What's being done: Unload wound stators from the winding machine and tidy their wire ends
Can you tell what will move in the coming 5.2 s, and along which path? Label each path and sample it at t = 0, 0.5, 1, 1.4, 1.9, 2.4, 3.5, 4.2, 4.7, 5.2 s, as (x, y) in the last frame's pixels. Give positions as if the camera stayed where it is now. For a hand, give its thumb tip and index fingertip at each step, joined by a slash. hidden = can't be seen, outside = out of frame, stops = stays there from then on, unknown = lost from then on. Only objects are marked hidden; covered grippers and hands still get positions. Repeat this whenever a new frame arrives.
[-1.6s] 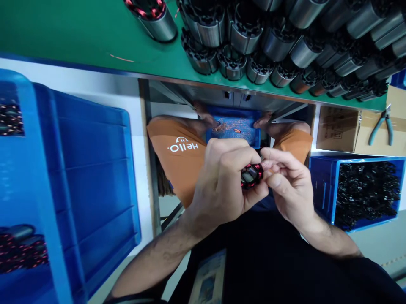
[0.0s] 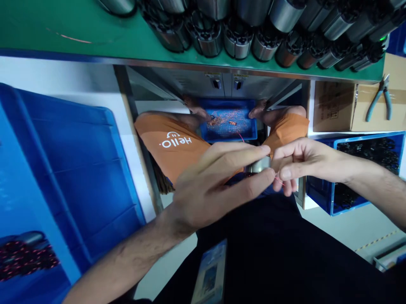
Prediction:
stator with red windings: (259, 165) (251, 175) (256, 173) (263, 171) (254, 171) (196, 144) outside stops
stator with copper windings: hidden hidden hidden hidden hidden hidden hidden (275, 135) (267, 135) (264, 155)
left hand: (260, 176)/(273, 177) (258, 176)/(265, 170) (263, 181)/(266, 161) (265, 185)/(277, 196) (254, 175)/(266, 177) (206, 150)/(186, 128) unknown
right hand: (279, 179)/(270, 183) (291, 188)/(302, 174) (280, 193)/(301, 183) (280, 187)/(280, 190) (294, 181)/(297, 178) (307, 168)/(312, 165) (279, 168)/(256, 124) (287, 136)/(259, 119) (265, 157)/(258, 117) (264, 175)/(254, 126)

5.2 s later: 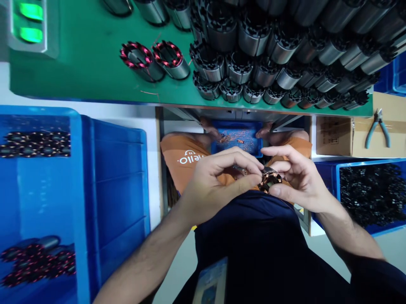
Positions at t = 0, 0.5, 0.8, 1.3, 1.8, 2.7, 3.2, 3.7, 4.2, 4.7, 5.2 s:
stator with copper windings: (270, 180) (267, 176) (261, 184) (252, 181) (249, 182) (246, 188) (249, 186) (262, 192) (261, 194) (255, 193) (222, 174)
left hand: (265, 178)/(261, 179) (266, 199)/(251, 156) (268, 191)/(267, 158) (269, 182)/(255, 170) (269, 187)/(261, 171) (260, 186)/(257, 174) (260, 198)/(261, 183) (258, 205)/(274, 209) (257, 200)/(269, 209) (252, 197)/(261, 194) (231, 183)/(224, 160)
right hand: (269, 196)/(262, 154) (268, 191)/(262, 147) (260, 198)/(255, 158) (283, 181)/(284, 172) (272, 183)/(274, 180) (259, 194)/(257, 189) (262, 202)/(265, 204) (265, 206)/(267, 209) (280, 198)/(278, 204) (294, 216)/(294, 192) (292, 182)/(293, 185)

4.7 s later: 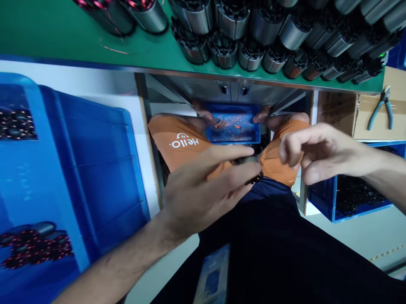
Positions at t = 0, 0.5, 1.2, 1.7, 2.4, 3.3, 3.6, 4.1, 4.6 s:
stator with copper windings: (251, 171) (216, 153) outside stops
stator with copper windings: hidden hidden outside hidden (269, 133) (261, 126) (269, 141) (262, 146) (249, 153)
left hand: (249, 176)/(259, 172) (225, 162)/(215, 135) outside unknown
right hand: (295, 192)/(293, 170) (292, 161)/(292, 163) (269, 188)/(267, 188) (292, 125)/(263, 119) (280, 134)/(252, 127) (261, 148)/(256, 117) (274, 158)/(259, 130) (269, 165)/(256, 132) (254, 170)/(247, 123)

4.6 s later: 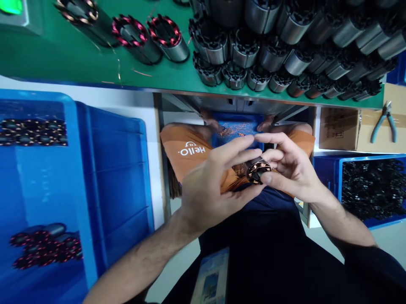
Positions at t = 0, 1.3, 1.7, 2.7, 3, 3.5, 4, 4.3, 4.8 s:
stator with copper windings: (258, 171) (247, 174) (253, 171) (254, 192) (265, 176) (257, 177) (260, 180) (268, 181) (257, 180)
left hand: (267, 185)/(254, 138) (265, 171)/(262, 161) (268, 168)/(262, 155) (268, 200)/(270, 193) (264, 192)/(277, 186) (262, 184)/(267, 168) (266, 188)/(271, 170) (263, 185)/(272, 193) (262, 182)/(267, 174)
right hand: (260, 183)/(254, 138) (282, 166)/(275, 149) (260, 169)/(255, 159) (282, 214)/(284, 209) (283, 184)/(278, 189) (298, 184)/(306, 175) (281, 186)/(305, 192) (287, 187)/(284, 191) (305, 189)/(314, 179)

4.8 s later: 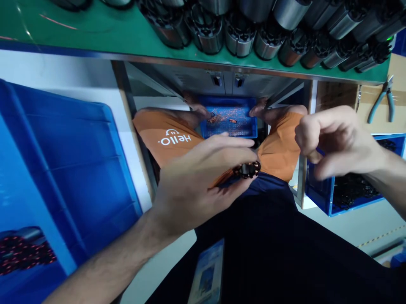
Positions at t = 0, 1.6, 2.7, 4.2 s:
stator with copper windings: (246, 170) (239, 157) (206, 168) (174, 132)
blue-handled cutting pliers: (385, 94) hidden (226, 166) (232, 134)
left hand: (252, 172)/(257, 162) (246, 164)/(248, 159) (229, 168)/(214, 172) (163, 130)/(182, 135)

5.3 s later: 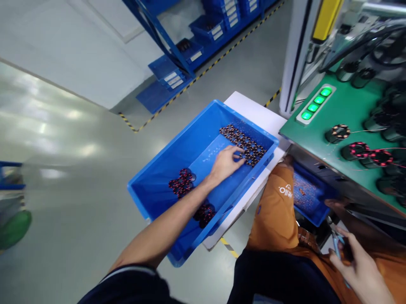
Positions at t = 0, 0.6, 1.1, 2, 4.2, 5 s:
stator with red windings: (355, 151) (355, 151) (355, 151) (355, 151) (355, 151) (365, 186)
stator with copper windings: (338, 133) (337, 131) (383, 261) (359, 241) (231, 152) (264, 162)
blue-handled cutting pliers: (336, 238) (350, 258) (405, 299) (386, 263) (336, 225) (371, 271)
left hand: (245, 159)/(245, 152) (347, 141)/(341, 138) (404, 288)/outside (381, 264)/(368, 254) (233, 156)/(235, 149) (393, 208)/(389, 204)
right hand: (330, 250)/(332, 229) (346, 275)/(341, 251) outside/(397, 268) (374, 278)/(374, 243) (332, 239)/(335, 215) (367, 289)/(363, 253)

